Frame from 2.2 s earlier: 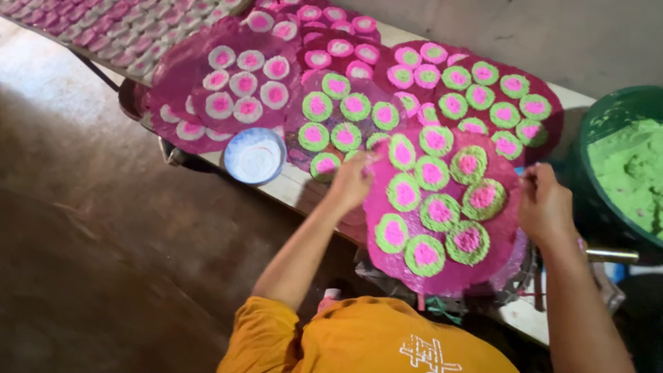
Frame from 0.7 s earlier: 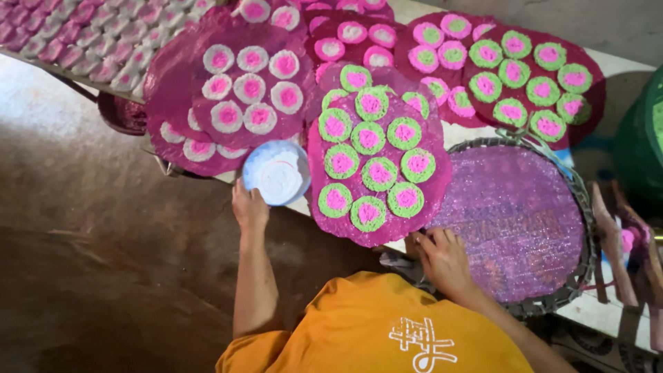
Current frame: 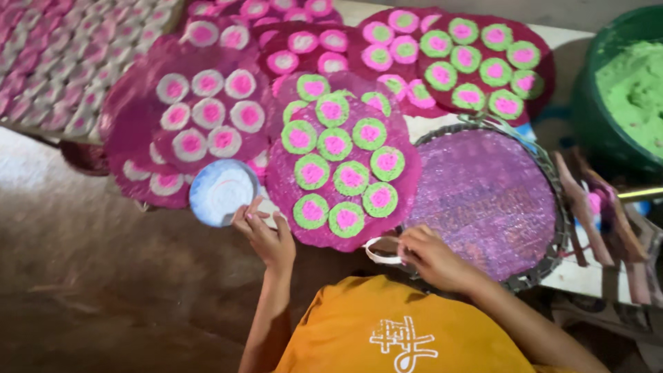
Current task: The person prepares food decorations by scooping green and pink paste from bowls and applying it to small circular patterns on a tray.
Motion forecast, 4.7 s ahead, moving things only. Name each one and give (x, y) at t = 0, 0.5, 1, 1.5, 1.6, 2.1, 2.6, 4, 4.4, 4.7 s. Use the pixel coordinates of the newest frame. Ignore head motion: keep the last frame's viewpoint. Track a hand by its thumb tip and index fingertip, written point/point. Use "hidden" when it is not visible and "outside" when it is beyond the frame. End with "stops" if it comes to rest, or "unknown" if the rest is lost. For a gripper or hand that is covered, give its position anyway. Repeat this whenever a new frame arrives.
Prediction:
white ring mold: (385, 250) (468, 233) (475, 243) (484, 241) (484, 240) (468, 240) (480, 218) stops
round woven tray with purple liner: (479, 207) (483, 210) (484, 215) (520, 202) stops
wooden dough press for green paste: (625, 259) (625, 259) (625, 259) outside outside outside outside outside (584, 176) (545, 193)
left hand: (274, 213)/(255, 200) (419, 260)/(417, 247) (429, 261)/(417, 244) (472, 243)/(464, 224) (479, 239)/(468, 221) (456, 236)/(450, 219) (562, 277)/(586, 228) (620, 248)/(646, 241) (573, 195)/(539, 174) (535, 207)/(525, 194)
right hand: (405, 259)/(404, 255) (504, 249)/(503, 236) (587, 242)/(601, 228) (609, 229)/(658, 187) (613, 223)/(656, 188) (645, 272)/outside (650, 328)/outside outside outside outside

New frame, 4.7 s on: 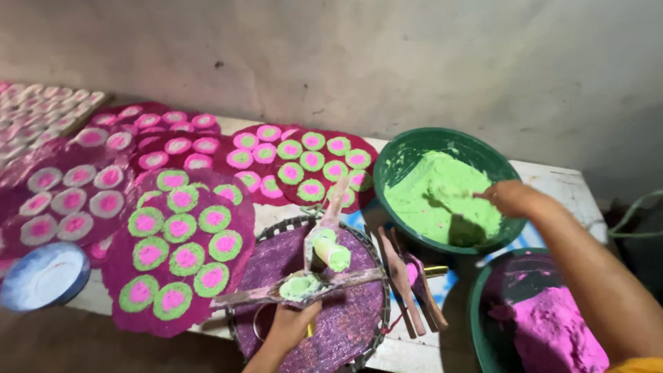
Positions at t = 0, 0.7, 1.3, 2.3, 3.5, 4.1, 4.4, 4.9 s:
wooden dough press for green paste: (302, 287) (292, 279) (325, 263) (262, 275) (241, 233) (249, 221) (249, 223) (280, 293)
wooden spatula with green paste: (477, 196) (434, 185) (409, 239) (389, 271) (292, 258) (311, 268) (436, 219) (411, 240)
left hand: (320, 303)/(318, 290) (309, 295)/(306, 284) (336, 263)/(328, 227) (284, 272)/(289, 237) (263, 231)/(246, 201) (267, 217)/(255, 182) (270, 241)/(269, 231) (296, 325)/(310, 296)
right hand: (495, 203)/(477, 198) (440, 188)/(441, 189) (402, 246)/(390, 239) (363, 292)/(348, 275) (283, 272)/(280, 245) (306, 284)/(307, 264) (435, 232)/(432, 212) (328, 267)/(343, 206)

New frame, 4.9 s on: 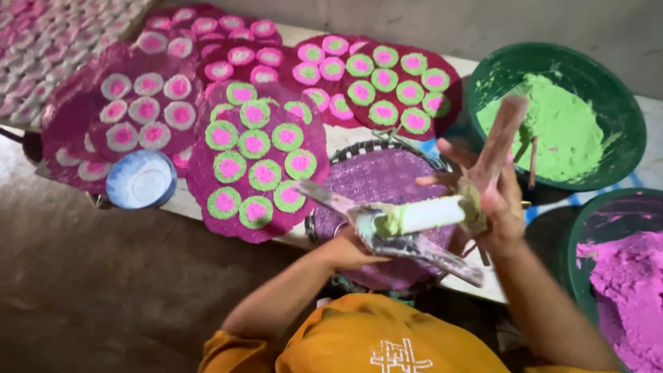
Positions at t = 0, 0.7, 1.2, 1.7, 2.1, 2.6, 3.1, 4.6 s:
white ring mold: (350, 236) (350, 236) (350, 236) (350, 236) (350, 236) (350, 236) (359, 252) (351, 218)
wooden dough press for green paste: (399, 223) (393, 223) (383, 230) (372, 240) (372, 228) (387, 239) (465, 227) (362, 202)
left hand: (397, 253)/(410, 227) (378, 247)/(389, 222) (302, 197)/(320, 197) (298, 212)/(312, 214) (300, 194)/(316, 198) (316, 204)/(337, 198) (365, 279)/(355, 223) (294, 176)/(310, 184)
right hand: (486, 196)/(486, 130) (428, 244)/(403, 227) (419, 233)/(427, 261) (397, 242)/(423, 273) (393, 233)/(404, 241) (418, 240)/(437, 273) (503, 248)/(460, 268) (383, 196)/(407, 221)

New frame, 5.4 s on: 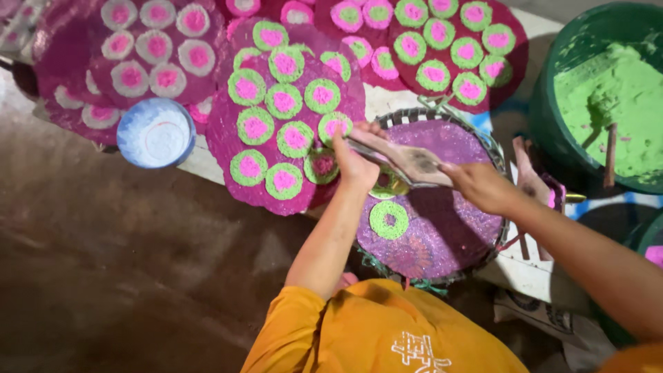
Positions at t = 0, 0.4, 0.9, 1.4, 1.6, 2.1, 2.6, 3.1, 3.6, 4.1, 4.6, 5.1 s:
white ring mold: (382, 183) (382, 180) (402, 141) stops
wooden dough press for green paste: (412, 166) (503, 164) (535, 189) (478, 319) (494, 322) (411, 263) (454, 190) (445, 183) (384, 193) (383, 153) (454, 161) (413, 184)
wooden spatula with green paste: (610, 151) (610, 151) (610, 151) (610, 151) (610, 151) (610, 151) (610, 151) (649, 109) (613, 67) (575, 86) (640, 159) (594, 227)
left hand: (332, 125)/(363, 129) (398, 197)/(376, 152) (415, 165)/(400, 98) (474, 331)/(483, 324) (446, 300)/(445, 298) (374, 239)/(389, 228) (459, 229)/(456, 230) (453, 215)/(449, 213) (402, 214)/(403, 200) (401, 173)/(398, 166) (461, 166)/(460, 145) (419, 193)/(420, 167)
right hand: (446, 166)/(459, 191) (538, 201)/(501, 182) (552, 234)/(507, 238) (542, 369)/(566, 312) (559, 366)/(565, 338) (553, 350)/(578, 342) outside (644, 107)/outside (616, 68)/(612, 71) (584, 94)/(570, 90) (583, 180)/(552, 164) (549, 249)/(513, 211)

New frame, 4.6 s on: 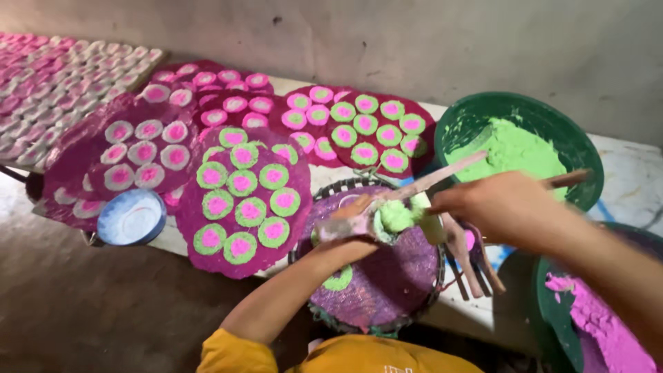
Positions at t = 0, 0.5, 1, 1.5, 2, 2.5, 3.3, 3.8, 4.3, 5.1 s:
wooden dough press for green paste: (381, 220) (343, 238) (310, 216) (315, 204) (336, 220) (322, 225) (314, 201) (315, 192) (310, 187) (314, 322)
wooden spatula with green paste: (487, 195) (448, 240) (423, 233) (389, 228) (427, 225) (449, 246) (442, 232) (393, 220) (475, 199) (446, 172)
left hand: (386, 222)/(385, 207) (347, 244)/(348, 223) (331, 211)/(321, 182) (332, 192)/(300, 151) (344, 214)/(337, 180) (307, 220)/(326, 212) (322, 205)/(321, 183) (342, 180)/(327, 145) (326, 205)/(327, 195) (320, 324)/(326, 312)
right hand: (453, 214)/(435, 207) (419, 262)/(392, 237) (416, 250)/(406, 224) (382, 243)/(381, 224) (398, 235)/(394, 227) (420, 263)/(392, 233) (415, 240)/(413, 223) (383, 230)/(381, 216) (472, 192)/(462, 183) (324, 350)/(315, 312)

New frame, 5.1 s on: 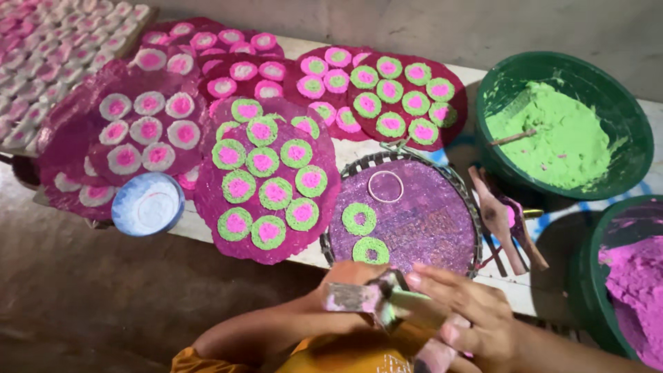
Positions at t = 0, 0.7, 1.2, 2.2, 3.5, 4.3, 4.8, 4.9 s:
round woven tray with purple liner: (402, 228) (404, 231) (402, 221) (412, 246) (420, 248) stops
wooden dough press for green paste: (399, 309) (487, 273) (499, 282) (489, 235) (415, 238) (402, 228) (388, 233) (402, 239)
left hand: (391, 304)/(392, 290) (372, 172)/(367, 160) (355, 150)/(353, 153) (348, 236)/(343, 214) (343, 197)/(353, 184) (332, 186)/(346, 188) (322, 185)/(338, 190) (340, 189)/(350, 190)
right hand: (431, 344)/(441, 315) (449, 327)/(461, 296) (456, 325)/(471, 294) (461, 292)/(460, 263) (453, 248)/(441, 280) (424, 234)/(442, 267) (418, 247)/(430, 283) (436, 248)/(450, 288)

